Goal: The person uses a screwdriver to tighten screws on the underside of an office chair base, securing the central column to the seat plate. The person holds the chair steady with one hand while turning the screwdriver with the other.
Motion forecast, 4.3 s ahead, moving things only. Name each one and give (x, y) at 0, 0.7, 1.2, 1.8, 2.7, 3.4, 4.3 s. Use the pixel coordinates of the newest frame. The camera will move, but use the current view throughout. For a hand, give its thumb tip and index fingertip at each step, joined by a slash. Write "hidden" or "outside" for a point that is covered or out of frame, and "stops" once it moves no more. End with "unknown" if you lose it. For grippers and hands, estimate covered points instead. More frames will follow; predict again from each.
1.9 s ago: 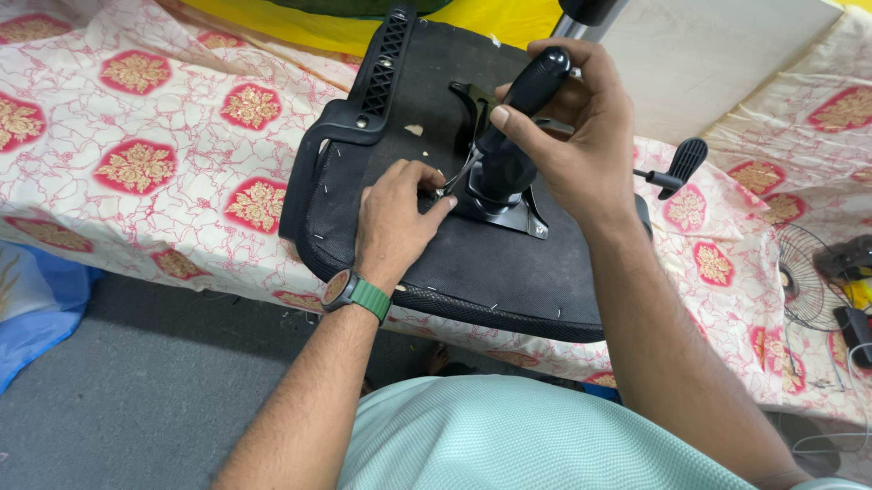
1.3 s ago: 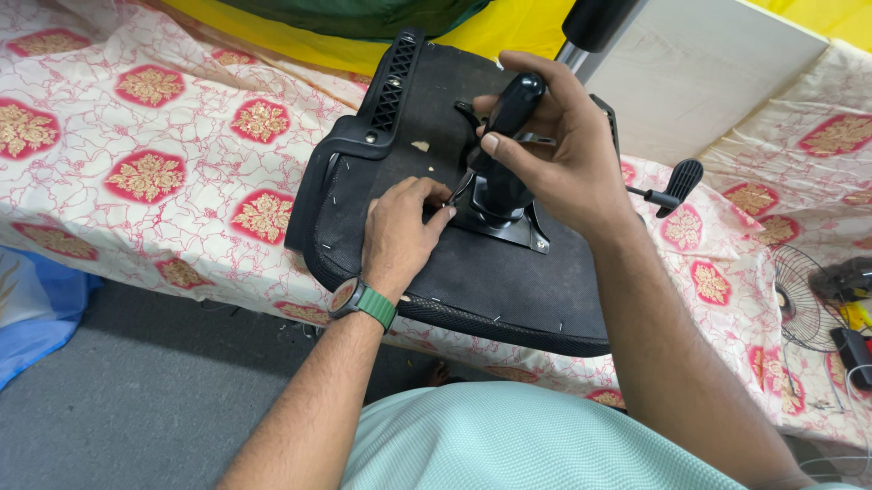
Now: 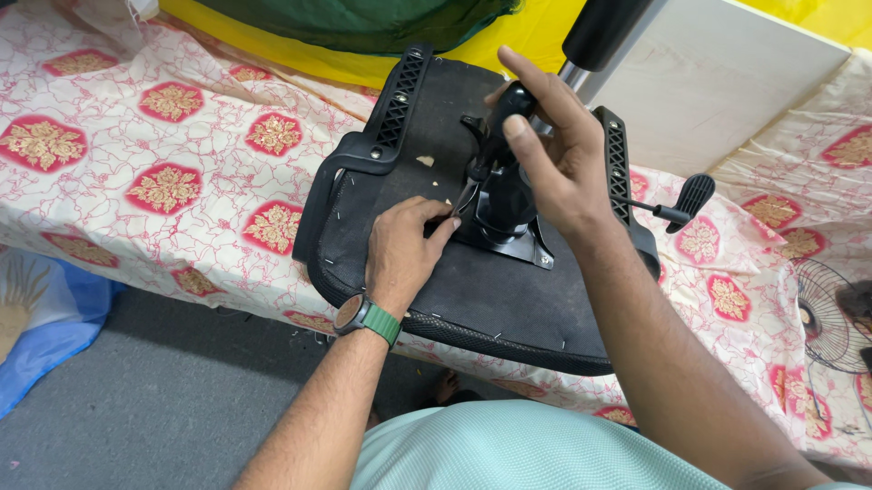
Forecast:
black-handled screwdriver: (497, 137) (483, 142) (489, 150) (486, 144) (491, 153) (488, 157) (498, 160)
right hand: (506, 119)/(505, 55) (487, 142)/(518, 66) (482, 133)/(490, 89) (499, 139)/(493, 82) (505, 143)/(498, 110) (504, 148)/(491, 107) (495, 148)/(501, 111)

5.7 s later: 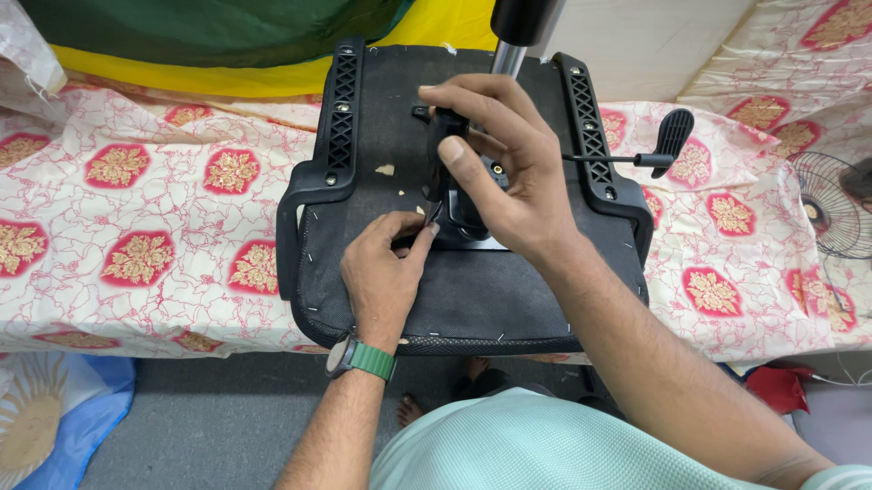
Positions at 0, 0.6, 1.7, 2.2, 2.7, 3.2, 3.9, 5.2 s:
black-handled screwdriver: (444, 152) (442, 152) (443, 156) (437, 164) (435, 160) (446, 162) (446, 159) (426, 168)
right hand: (441, 147)/(430, 101) (439, 143)/(433, 88) (445, 148)/(436, 91) (423, 160)/(419, 95) (435, 157)/(427, 94) (459, 155)/(447, 94) (457, 151)/(449, 86) (418, 205)/(402, 146)

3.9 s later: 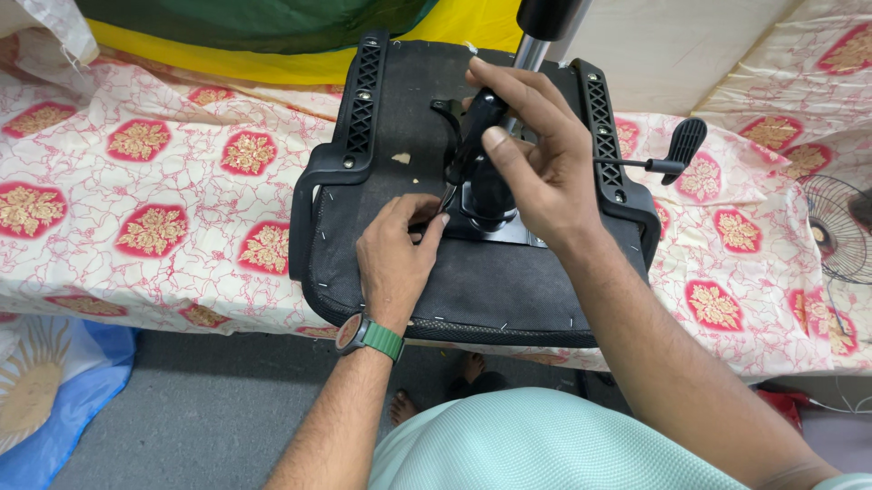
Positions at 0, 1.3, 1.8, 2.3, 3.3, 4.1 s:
black-handled screwdriver: (471, 139) (449, 149) (437, 151) (443, 158) stops
left hand: (442, 215)/(436, 202) (444, 214)/(434, 212) stops
right hand: (482, 132)/(481, 67) (438, 184)/(427, 126) (433, 193)/(418, 150) (427, 194)/(424, 166) (423, 188)/(432, 170) (423, 188)/(426, 164)

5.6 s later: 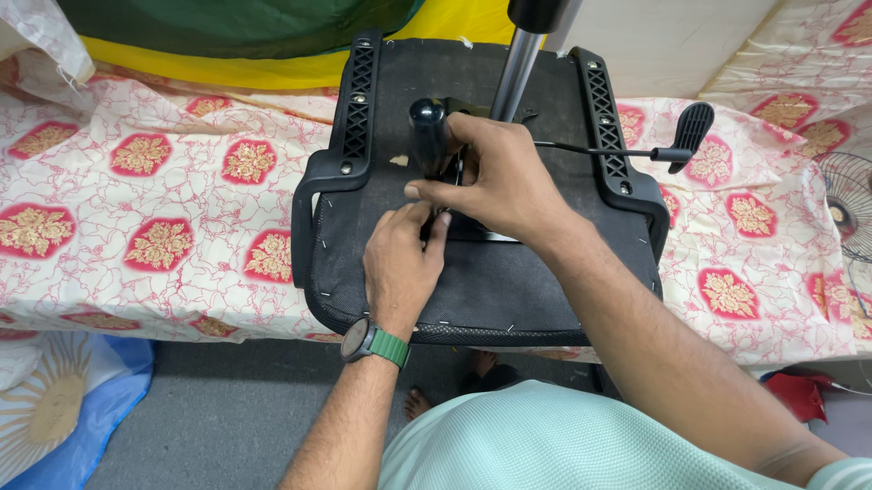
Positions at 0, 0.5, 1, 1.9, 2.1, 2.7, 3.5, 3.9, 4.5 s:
black-handled screwdriver: (429, 147) (443, 140) (433, 140) (447, 131) (448, 123) (441, 124) (447, 127) (448, 133) (455, 133)
left hand: (446, 217)/(432, 221) (448, 219)/(434, 209) (450, 220)/(436, 211) (439, 210)/(437, 194) (435, 208)/(439, 193) (440, 209)/(434, 201) (448, 211)/(438, 201) (446, 214)/(442, 203) (451, 217)/(447, 205)
right hand: (417, 189)/(442, 158) (412, 184)/(442, 159) (423, 182)/(445, 161) (418, 174)/(448, 150) (420, 169)/(416, 137) (428, 168)/(428, 139) (421, 169)/(433, 140) (436, 171)/(420, 143) (431, 180)/(443, 150)

